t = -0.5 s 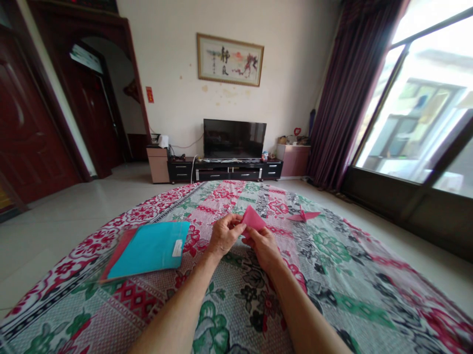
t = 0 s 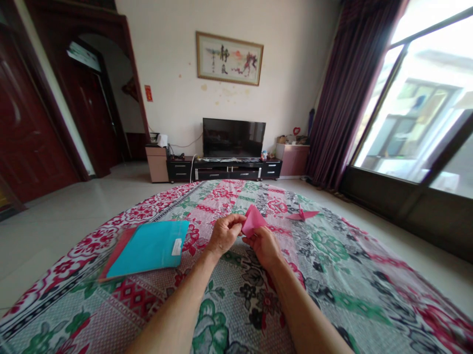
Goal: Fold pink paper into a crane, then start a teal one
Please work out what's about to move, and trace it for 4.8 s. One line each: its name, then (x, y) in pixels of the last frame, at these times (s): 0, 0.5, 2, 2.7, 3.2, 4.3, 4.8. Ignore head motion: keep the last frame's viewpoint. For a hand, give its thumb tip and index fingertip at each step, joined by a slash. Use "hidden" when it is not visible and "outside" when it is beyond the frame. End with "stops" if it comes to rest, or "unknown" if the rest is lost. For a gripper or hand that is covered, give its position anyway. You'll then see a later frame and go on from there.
left hand: (242, 224)/(248, 220) (240, 224)/(247, 222) (243, 227)/(245, 224) (245, 228)/(243, 228) (243, 227)/(241, 229) stops
right hand: (252, 230)/(252, 228) (252, 229)/(253, 228) (251, 226)/(251, 222) (250, 226)/(249, 222) (247, 226)/(248, 220) (246, 226)/(245, 220) (243, 228)/(243, 220)

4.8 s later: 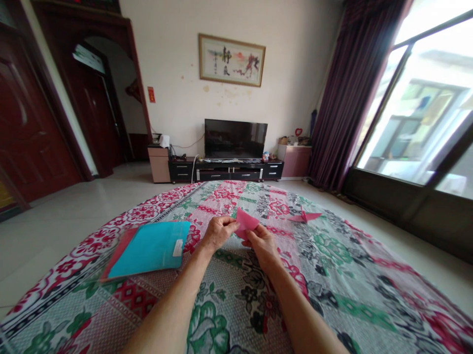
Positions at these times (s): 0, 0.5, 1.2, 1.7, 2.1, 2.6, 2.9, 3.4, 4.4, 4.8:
left hand: (241, 224)/(240, 229) (242, 224)/(238, 228) (237, 217)/(234, 222) (232, 215)/(230, 220) (236, 219)/(231, 229) (241, 233)/(243, 231) (244, 235)/(246, 234) (245, 236)/(248, 239) (246, 236)/(252, 240) (246, 234)/(251, 237)
right hand: (245, 229)/(244, 222) (244, 230)/(243, 221) (242, 232)/(239, 223) (241, 233)/(237, 224) (244, 231)/(242, 225) (249, 228)/(250, 223) (250, 229)/(248, 225) (252, 232)/(249, 230) (255, 233)/(252, 237) (254, 232)/(251, 237)

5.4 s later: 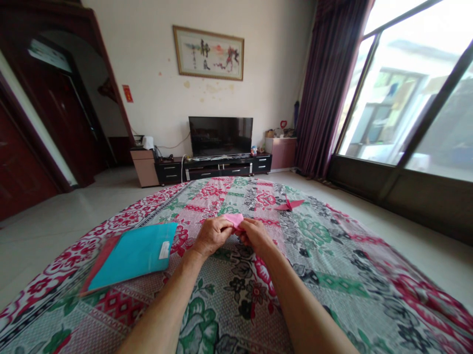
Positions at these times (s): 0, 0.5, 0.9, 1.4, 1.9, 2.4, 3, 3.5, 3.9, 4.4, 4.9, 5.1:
pink folded origami paper: (234, 220) (234, 220) (235, 220) (234, 218) (236, 210) (235, 211) (241, 214) (237, 213) (236, 215) (238, 219) (233, 224) (230, 230)
left hand: (232, 227)/(237, 230) (233, 227)/(236, 230) (232, 229)/(236, 231) (232, 226)/(233, 231) (230, 225)/(227, 218) (229, 221)/(227, 208) (231, 226)/(232, 207) (228, 224)/(229, 211) (230, 223)/(228, 211) (233, 223)/(231, 224) (230, 220)/(226, 228) (227, 217)/(223, 225)
right hand: (240, 225)/(237, 228) (241, 226)/(237, 228) (240, 225)/(237, 228) (239, 226)/(235, 225) (236, 217)/(235, 213) (231, 221)/(230, 217) (235, 219)/(237, 221) (235, 219)/(235, 215) (232, 222)/(232, 220) (233, 221)/(232, 225) (228, 226)/(227, 226) (224, 231)/(224, 227)

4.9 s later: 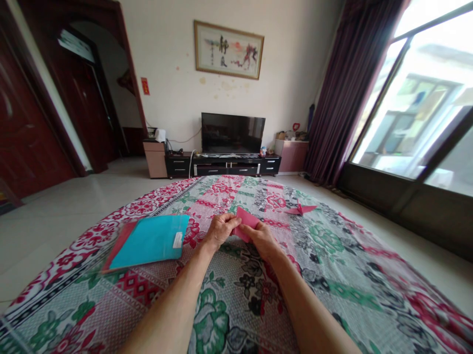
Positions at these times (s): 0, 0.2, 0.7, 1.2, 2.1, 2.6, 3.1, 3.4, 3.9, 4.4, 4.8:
pink folded origami paper: (245, 222) (242, 228) (238, 216) (237, 216) (238, 217) (240, 218) (239, 219) (238, 220) (240, 219) (242, 218) (243, 216)
left hand: (243, 218)/(238, 225) (240, 215)/(235, 223) (238, 219)/(236, 225) (237, 219)/(238, 221) (237, 217)/(238, 217) (237, 219)/(239, 218) (235, 218)/(239, 221) (235, 219)/(239, 221) (238, 219)/(242, 217) (242, 219)/(245, 216) (243, 219)/(246, 216)
right hand: (240, 224)/(239, 224) (237, 229)/(235, 225) (242, 222)/(244, 215) (248, 217)/(246, 216) (253, 218)/(251, 213) (251, 219)/(246, 212) (251, 219)/(246, 214) (249, 222)/(247, 220) (251, 223)/(245, 219) (254, 225)/(246, 224) (254, 222)/(250, 217)

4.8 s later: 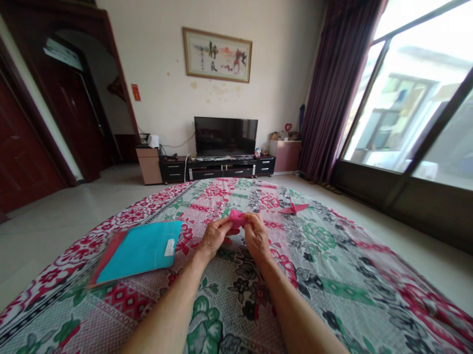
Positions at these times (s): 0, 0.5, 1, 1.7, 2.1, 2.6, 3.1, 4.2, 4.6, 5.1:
pink folded origami paper: (236, 218) (236, 216) (235, 216) (231, 220) (230, 220) (236, 221) (228, 218) (230, 220) (226, 218) (229, 215)
left hand: (236, 222)/(239, 218) (234, 220)/(236, 217) (233, 220)/(235, 217) (232, 217)/(234, 212) (234, 222)/(237, 218) (234, 219)/(238, 216) (229, 221)/(230, 218) (231, 221)/(231, 221) stops
right hand: (247, 224)/(242, 219) (245, 219)/(245, 215) (244, 220)/(245, 214) (234, 224)/(225, 221) (235, 225)/(232, 223) (238, 228)/(235, 220) (248, 219)/(246, 215) (238, 224)/(237, 221) (238, 221)/(235, 221) (238, 218)/(238, 217)

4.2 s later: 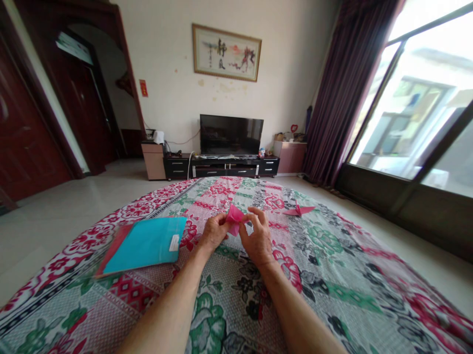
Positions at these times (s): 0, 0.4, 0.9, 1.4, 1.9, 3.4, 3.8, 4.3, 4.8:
right hand: (244, 223)/(242, 221) (243, 220)/(240, 220) (243, 217)/(243, 216) (242, 221)/(242, 219) (242, 220)/(242, 218) (241, 225)/(233, 219) stops

